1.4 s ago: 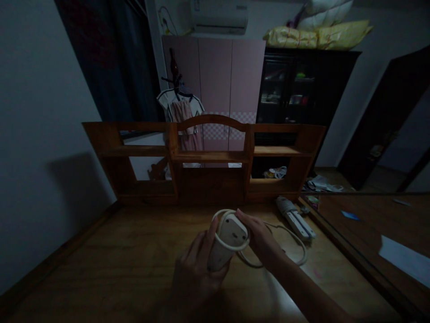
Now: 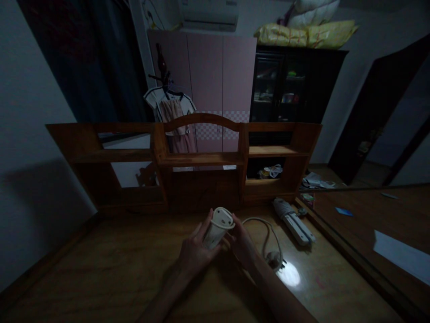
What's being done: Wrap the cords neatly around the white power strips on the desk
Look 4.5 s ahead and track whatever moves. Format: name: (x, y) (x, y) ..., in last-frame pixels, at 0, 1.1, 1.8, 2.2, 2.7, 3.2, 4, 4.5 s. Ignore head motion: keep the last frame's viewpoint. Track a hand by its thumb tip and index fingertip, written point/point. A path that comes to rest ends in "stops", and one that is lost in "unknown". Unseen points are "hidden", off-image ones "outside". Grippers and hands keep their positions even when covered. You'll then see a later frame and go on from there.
white power strip with cord: (217, 231) (217, 232) (219, 236) (223, 241) (220, 237) (222, 241) (224, 246) (226, 247)
left hand: (218, 242)/(210, 210) (216, 243)/(206, 220) (215, 246)/(212, 226) (224, 252)/(219, 225) (223, 246)/(216, 222) (221, 253)/(220, 226) (223, 260)/(223, 228) (225, 262)/(224, 228)
right hand: (234, 217)/(227, 215) (225, 226)/(223, 216) (228, 229)/(227, 214) (231, 223)/(229, 214) (234, 223)/(226, 214) (228, 226)/(228, 216) (232, 220)/(228, 223) unknown

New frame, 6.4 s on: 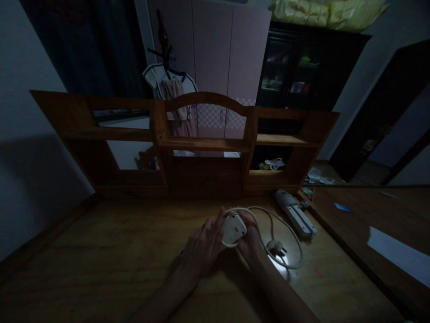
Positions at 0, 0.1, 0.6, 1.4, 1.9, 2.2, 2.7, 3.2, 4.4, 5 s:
white power strip with cord: (227, 233) (227, 233) (227, 233) (217, 223) (214, 221) (204, 213) (203, 212) (215, 224) (208, 216) (209, 216)
left hand: (220, 232)/(219, 210) (221, 231)/(221, 209) (228, 245)/(221, 208) (219, 236)/(210, 209) (219, 232)/(203, 205) (212, 221)/(196, 204) (209, 220)/(194, 200) (219, 233)/(205, 207) (220, 224)/(204, 207) (218, 224)/(203, 211)

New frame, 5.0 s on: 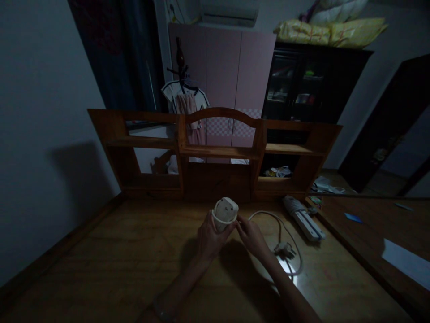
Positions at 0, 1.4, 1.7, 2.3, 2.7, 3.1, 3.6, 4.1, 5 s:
white power strip with cord: (223, 216) (227, 224) (230, 232) (232, 233) (232, 231) (232, 234) (235, 236) (240, 241) (240, 241)
left hand: (232, 223)/(217, 211) (237, 232)/(225, 212) (243, 242)/(234, 218) (242, 242)/(236, 221) (239, 239)/(236, 218) (248, 249)/(240, 216) (249, 249)/(242, 215) (253, 262)/(244, 217) (253, 264)/(246, 219)
right hand: (235, 222)/(234, 226) (243, 236)/(244, 230) (242, 230)/(243, 206) (239, 235)/(239, 219) (242, 229)/(246, 220) (245, 222)/(245, 219) (244, 225)/(245, 219) (251, 213)/(255, 224) (247, 212)/(251, 224)

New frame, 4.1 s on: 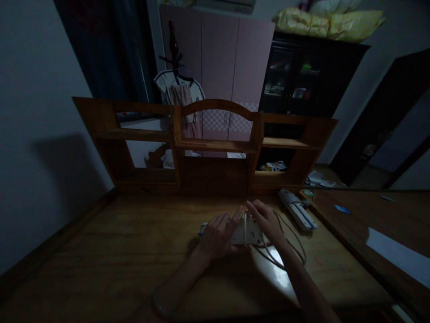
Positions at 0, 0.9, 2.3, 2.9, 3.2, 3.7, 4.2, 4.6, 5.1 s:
white power strip with cord: (237, 232) (237, 232) (236, 227) (221, 208) (214, 210) (229, 233) (242, 243) (238, 231) (219, 209)
left hand: (250, 252)/(241, 210) (250, 254)/(243, 212) (246, 241)/(236, 208) (233, 215)/(218, 200) (228, 215)/(211, 194) (237, 241)/(241, 216) (241, 239)/(246, 231) (235, 235)/(235, 217) (225, 214)/(215, 193)
right hand: (248, 206)/(252, 216) (244, 205)/(247, 217) (251, 206)/(247, 218) (238, 222)/(236, 224) (244, 230)/(247, 231) (246, 249)/(251, 249) (252, 227)/(258, 221) (253, 210)/(259, 215) (240, 220)/(240, 224)

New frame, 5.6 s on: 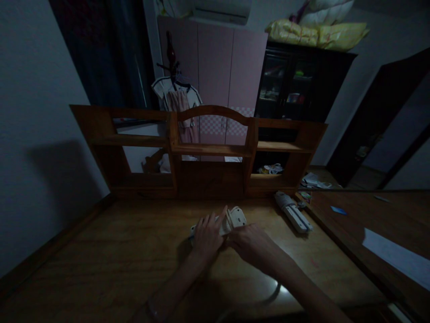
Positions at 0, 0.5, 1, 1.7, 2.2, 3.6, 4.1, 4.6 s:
white power strip with cord: (224, 224) (234, 233) (211, 207) (195, 204) (219, 221) (223, 218) (219, 215) (219, 216)
left hand: (219, 229)/(226, 207) (233, 237)/(234, 221) (219, 214)/(204, 199) (205, 203)/(189, 196) (224, 228)/(217, 208) (226, 226)/(218, 206) (221, 225)/(214, 206) (220, 225)/(213, 207)
right hand: (235, 239)/(235, 244) (235, 221)/(243, 211) (224, 205)/(225, 215) (261, 223)/(264, 229) (257, 271)/(256, 269) (243, 225)/(242, 227) (248, 240)/(242, 235) (257, 250)/(242, 235)

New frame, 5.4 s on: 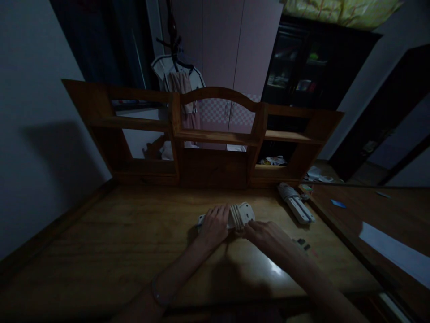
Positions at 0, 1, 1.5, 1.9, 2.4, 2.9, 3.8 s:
white power strip with cord: (230, 218) (248, 245) (252, 253) (244, 227) (232, 207) (231, 207) (236, 212)
left hand: (227, 223)/(231, 206) (243, 242)/(255, 224) (247, 247)/(249, 236) (242, 237)/(240, 212) (239, 221)/(226, 197) (239, 217)/(230, 201) (237, 206)/(232, 198)
right hand: (252, 236)/(248, 236) (278, 236)/(268, 234) (257, 214)/(254, 208) (250, 214)/(250, 218) (242, 215)/(242, 224) (243, 221)/(241, 225) (239, 219)/(247, 206)

